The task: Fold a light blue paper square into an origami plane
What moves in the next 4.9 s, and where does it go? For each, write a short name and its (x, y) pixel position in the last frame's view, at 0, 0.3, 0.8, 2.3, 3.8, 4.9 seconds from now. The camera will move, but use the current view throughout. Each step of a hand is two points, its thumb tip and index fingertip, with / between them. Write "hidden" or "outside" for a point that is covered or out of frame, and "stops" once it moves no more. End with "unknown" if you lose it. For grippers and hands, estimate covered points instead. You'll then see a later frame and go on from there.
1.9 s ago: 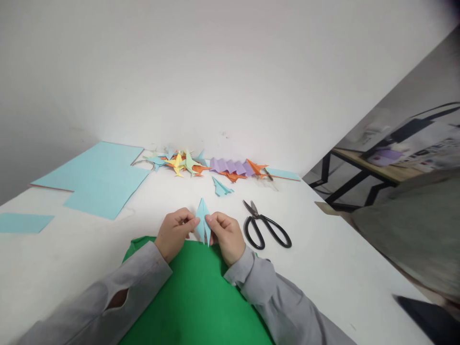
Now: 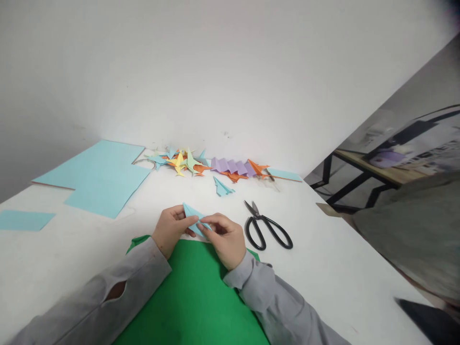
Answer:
right hand: (198, 225)/(200, 224) (200, 226)/(201, 227) (209, 221)/(211, 223) (198, 221)/(200, 236) (208, 215)/(206, 233) (203, 224)/(202, 222)

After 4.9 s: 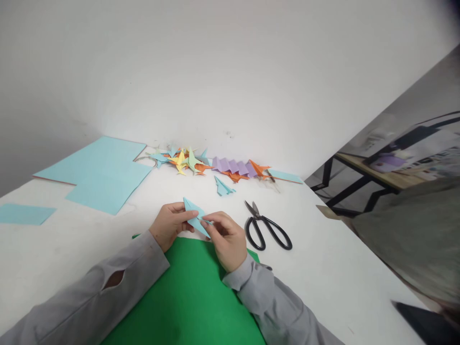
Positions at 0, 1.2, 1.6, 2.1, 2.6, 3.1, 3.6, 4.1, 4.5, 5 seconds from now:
left hand: (201, 213)/(199, 214) (208, 225)/(203, 221) (206, 223)/(201, 220) (206, 224)/(201, 220) (207, 222)/(202, 220) (206, 221)/(200, 220) (205, 221)/(201, 219) (206, 225)/(199, 218) (207, 219)/(201, 212) (207, 220)/(201, 213)
right hand: (203, 222)/(202, 221) (205, 217)/(212, 221) (204, 218)/(211, 220) (203, 218)/(209, 218) (203, 218)/(209, 218) (204, 220)/(208, 227) (202, 221)/(206, 232) (202, 221)/(206, 234) (205, 218)/(207, 230) (202, 220)/(206, 229)

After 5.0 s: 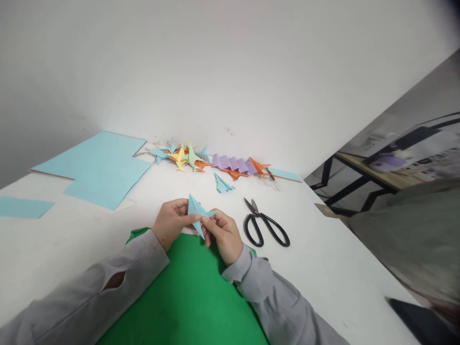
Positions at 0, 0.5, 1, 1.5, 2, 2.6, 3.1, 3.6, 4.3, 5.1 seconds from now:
light blue folded origami paper: (197, 213) (202, 213) (206, 220) (213, 218) (214, 219) (207, 220) stops
left hand: (207, 217)/(201, 210) (206, 217)/(198, 204) (203, 215)/(199, 211) (209, 225)/(212, 211) (209, 225)/(208, 219) (207, 215)/(197, 217) (206, 212)/(198, 217) (205, 213)/(198, 216) (205, 212)/(198, 211) (205, 218)/(197, 212)
right hand: (202, 216)/(205, 226) (203, 213)/(205, 220) (200, 215)/(203, 219) (211, 209)/(212, 218) (208, 213)/(211, 220) (203, 217)/(207, 223) (203, 219)/(205, 223) (199, 221)/(202, 226) stops

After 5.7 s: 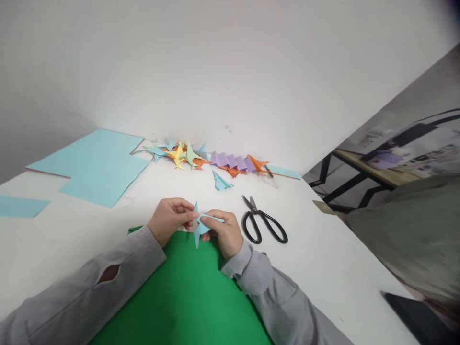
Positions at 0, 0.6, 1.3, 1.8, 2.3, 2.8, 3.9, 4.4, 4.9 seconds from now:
light blue folded origami paper: (202, 223) (201, 222) (199, 222) (200, 218) (200, 219) (200, 219) (203, 209) stops
left hand: (203, 216)/(194, 211) (202, 214)/(194, 211) (203, 212)/(194, 213) (199, 204)/(196, 209) (203, 211)/(197, 208) (203, 210)/(198, 208) (196, 205)/(189, 199) (200, 208)/(195, 202) (204, 215)/(196, 207)

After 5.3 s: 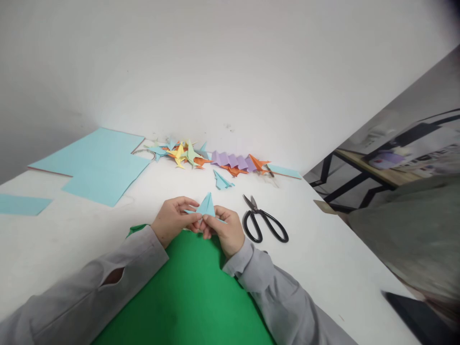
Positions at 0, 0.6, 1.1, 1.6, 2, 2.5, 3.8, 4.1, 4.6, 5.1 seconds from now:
light blue folded origami paper: (206, 207) (205, 209) (204, 211) (205, 207) (202, 205) (203, 204) (200, 204) stops
left hand: (206, 216)/(198, 206) (204, 218)/(197, 207) (201, 220)/(200, 205) (201, 217)/(198, 205) (198, 203)/(194, 205) (199, 202)/(193, 207) (201, 211)/(191, 219) (203, 210)/(195, 217) (203, 210)/(195, 218) (200, 207)/(199, 210)
right hand: (201, 215)/(203, 222) (199, 218)/(202, 209) (200, 219)/(201, 207) (200, 214)/(203, 211) (211, 208)/(205, 213) (189, 228)/(198, 215) (208, 201)/(207, 215) (204, 204)/(205, 218) (196, 213)/(201, 221) (200, 211)/(205, 212)

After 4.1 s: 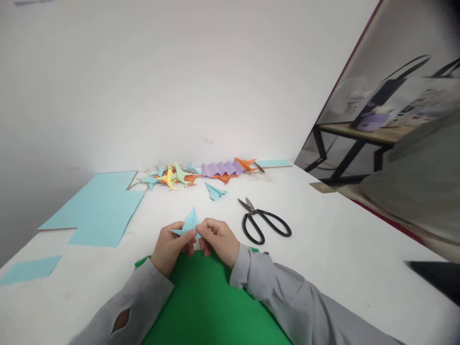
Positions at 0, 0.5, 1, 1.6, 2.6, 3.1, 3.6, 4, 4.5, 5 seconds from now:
light blue folded origami paper: (190, 224) (190, 225) (191, 222) (187, 237) (185, 228) (188, 231) stops
left hand: (197, 229)/(192, 237) (197, 229)/(193, 238) (194, 227)/(195, 229) (177, 212)/(186, 227) (189, 220)/(186, 213) (191, 226)/(191, 221) (191, 233)/(194, 224) stops
right hand: (196, 222)/(202, 235) (191, 234)/(199, 240) (195, 230)/(202, 230) (195, 240)/(200, 238) (193, 241)/(193, 239) (199, 225)/(196, 222) (196, 228)/(196, 229) stops

